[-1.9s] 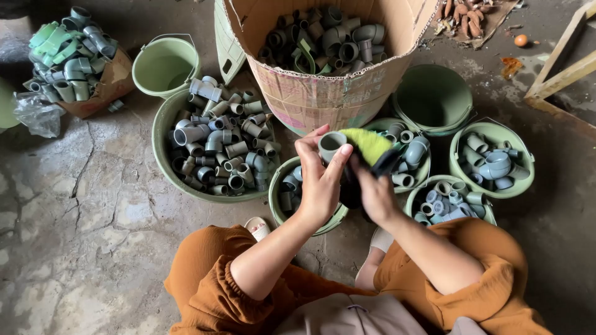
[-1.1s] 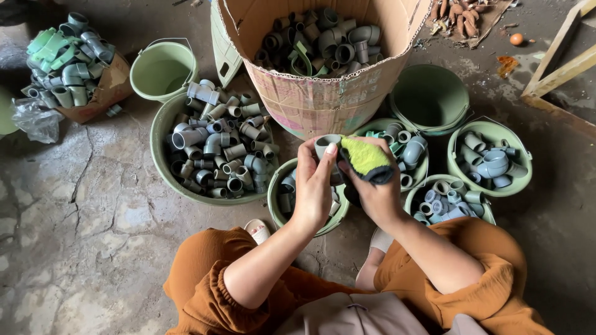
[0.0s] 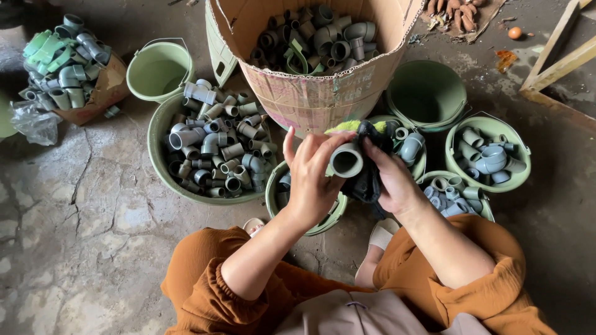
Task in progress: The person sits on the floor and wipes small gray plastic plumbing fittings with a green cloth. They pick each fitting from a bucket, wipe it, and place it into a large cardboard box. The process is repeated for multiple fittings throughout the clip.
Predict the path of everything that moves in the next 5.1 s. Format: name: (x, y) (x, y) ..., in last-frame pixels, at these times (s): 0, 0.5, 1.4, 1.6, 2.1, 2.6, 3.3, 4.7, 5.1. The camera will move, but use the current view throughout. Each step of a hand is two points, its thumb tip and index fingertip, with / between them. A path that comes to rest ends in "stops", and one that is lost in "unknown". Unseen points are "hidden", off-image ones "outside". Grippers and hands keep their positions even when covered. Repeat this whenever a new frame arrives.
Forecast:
green and dark gray cloth: (367, 149) (390, 135) (408, 122) (408, 124) (412, 123) (408, 123) (370, 135) (377, 155) (374, 148)
small gray pipe elbow: (346, 161) (332, 149) (305, 52) hidden hidden hidden hidden hidden hidden
blue-gray pipe tee: hidden hidden hidden hidden hidden hidden (332, 148) (346, 157) (335, 152)
left hand: (357, 168)/(351, 133) (336, 168)/(325, 136) (301, 56)/(303, 66) (308, 67)/(304, 69) (311, 214)/(309, 201) (307, 201)/(307, 202) (328, 142)/(319, 141) (348, 159)/(334, 130) (331, 153)/(325, 138)
right hand: (361, 139)/(352, 143) (380, 135)/(379, 110) (420, 100)/(408, 102) (421, 103)/(411, 106) (424, 102)/(412, 102) (412, 102)/(411, 107) (372, 128)/(363, 125) (356, 168)/(352, 170) (353, 143)/(361, 146)

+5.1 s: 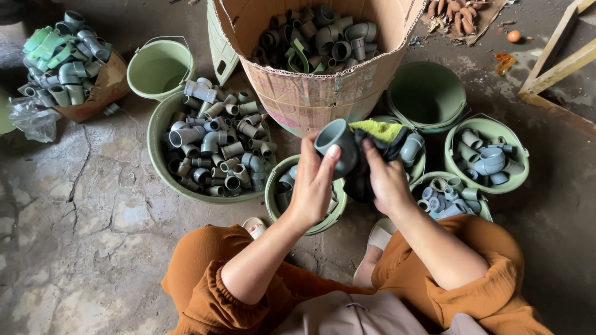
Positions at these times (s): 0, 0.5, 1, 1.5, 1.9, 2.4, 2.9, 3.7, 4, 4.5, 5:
green and dark gray cloth: (376, 144) (356, 198) (369, 155) (387, 150) (375, 161) (379, 158) (366, 154) (405, 127) (406, 127) (404, 127) (395, 129)
blue-gray pipe tee: (337, 147) (343, 161) (317, 141) (305, 133) (346, 175) (345, 178) (330, 163) (316, 55) hidden hidden hidden
left hand: (333, 148)/(327, 133) (331, 156)/(340, 142) (341, 148)/(316, 131) (282, 116)/(315, 115) (352, 198)/(347, 154) (347, 203)/(348, 164) (343, 162)/(337, 151) (329, 62)/(310, 57) (325, 69)/(318, 72) (322, 222)/(311, 216) (330, 156)/(331, 165)
right hand: (355, 138)/(363, 143) (343, 142)/(325, 146) (338, 163)/(348, 152) (364, 159)/(366, 142) (352, 164)/(349, 140) (359, 174)/(360, 145) (362, 166)/(358, 150) (388, 121)/(388, 117) (391, 120)/(390, 119) (385, 118)/(389, 124) (384, 117)/(386, 117)

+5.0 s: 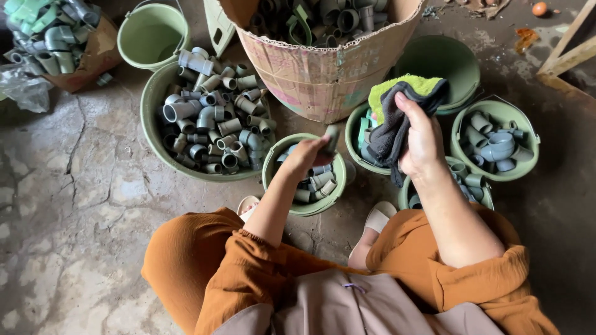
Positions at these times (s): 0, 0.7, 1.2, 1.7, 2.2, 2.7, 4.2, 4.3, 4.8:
green and dark gray cloth: (400, 110) (358, 114) (366, 120) (365, 119) (368, 119) (364, 117) (337, 135) stops
small gray-green pipe fitting: (329, 141) (362, 136) (346, 133) (346, 133) (345, 129) (350, 140) hidden hidden hidden
left hand: (330, 136)/(331, 145) (368, 150)/(353, 129) (348, 139)/(338, 125) (357, 148)/(334, 126) (355, 149)/(333, 123) (364, 159)/(339, 131) (337, 144)/(330, 113) (339, 147)/(334, 123) (321, 122)/(338, 120)
right hand: (390, 96)/(391, 97) (383, 122)/(364, 126) (364, 131)/(352, 129) (368, 126)/(351, 124) (361, 126)/(352, 124) (361, 125)/(348, 122) (344, 141)/(331, 123) (339, 140)/(332, 113) (335, 141)/(330, 109)

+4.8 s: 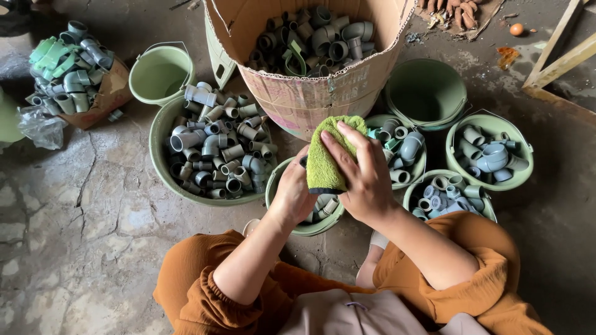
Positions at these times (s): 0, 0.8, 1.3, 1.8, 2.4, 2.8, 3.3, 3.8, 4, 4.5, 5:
green and dark gray cloth: (332, 152) (362, 136) (351, 149) (325, 167) (338, 166) (344, 148) (365, 139) (380, 129) (356, 125) (330, 124) (334, 116)
left hand: (316, 144)/(332, 141) (304, 31)/(279, 30) (347, 173)/(342, 136) (292, 164)/(298, 137) (333, 161)/(329, 147) (314, 131)/(309, 128) (319, 206)/(314, 197) (330, 159)/(329, 159) (326, 162)/(323, 147) (333, 169)/(331, 138) (321, 156)/(332, 131)
right hand: (330, 160)/(323, 132) (349, 146)/(351, 147) (364, 146)/(358, 115) (347, 174)/(345, 142) (344, 158)/(347, 127) (350, 136)/(342, 147) (369, 111)/(367, 126) (389, 109)/(397, 117) (358, 146)/(374, 107) (336, 146)/(332, 111) (347, 133)/(343, 97)

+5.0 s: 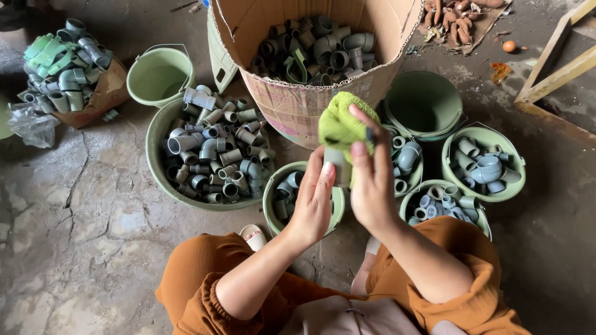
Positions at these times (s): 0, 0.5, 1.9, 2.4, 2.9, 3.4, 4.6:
green and dark gray cloth: (346, 125) (328, 150) (338, 143) (348, 136) (338, 158) (345, 150) (366, 146)
light gray pipe fitting: (336, 166) (310, 133) (314, 146) (309, 155) (286, 153) (329, 178) (303, 45)
left hand: (329, 164)/(340, 139) (302, 156)/(296, 131) (323, 156)/(305, 125) (287, 141)/(312, 145) (264, 133)/(291, 143) (333, 183)/(332, 158) (322, 56)/(300, 25)
right hand: (358, 142)/(355, 107) (321, 179)/(330, 142) (334, 152)/(339, 119) (338, 149)/(354, 115) (337, 180)/(337, 172) (353, 171)/(342, 149) (371, 144)/(381, 128)

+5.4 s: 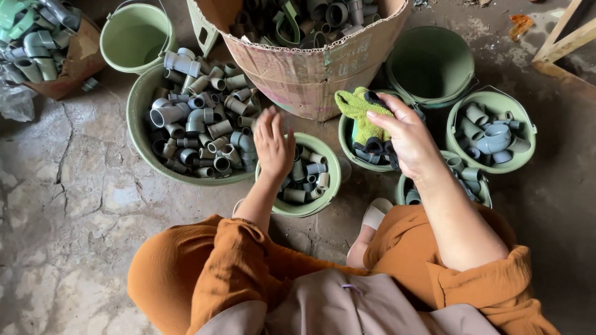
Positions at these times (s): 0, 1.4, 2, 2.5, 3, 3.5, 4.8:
green and dark gray cloth: (365, 116) (365, 112) (338, 130) (352, 170) (368, 123) (337, 113) (338, 121)
large blue-gray pipe elbow: hidden (312, 117) (301, 135) (310, 139) (294, 130) (314, 149) (307, 106)
left hand: (290, 127)/(281, 114) (342, 126)/(304, 88) (328, 153)/(306, 113) (300, 151)/(292, 113) (318, 128)/(313, 114) (330, 169)/(314, 120) (311, 128)/(313, 109)
right hand: (369, 117)/(369, 96) (370, 113)/(372, 94) (344, 165)/(341, 131) (349, 150)/(352, 130) (379, 115)/(377, 98) (342, 133)/(343, 106) (328, 153)/(332, 115)

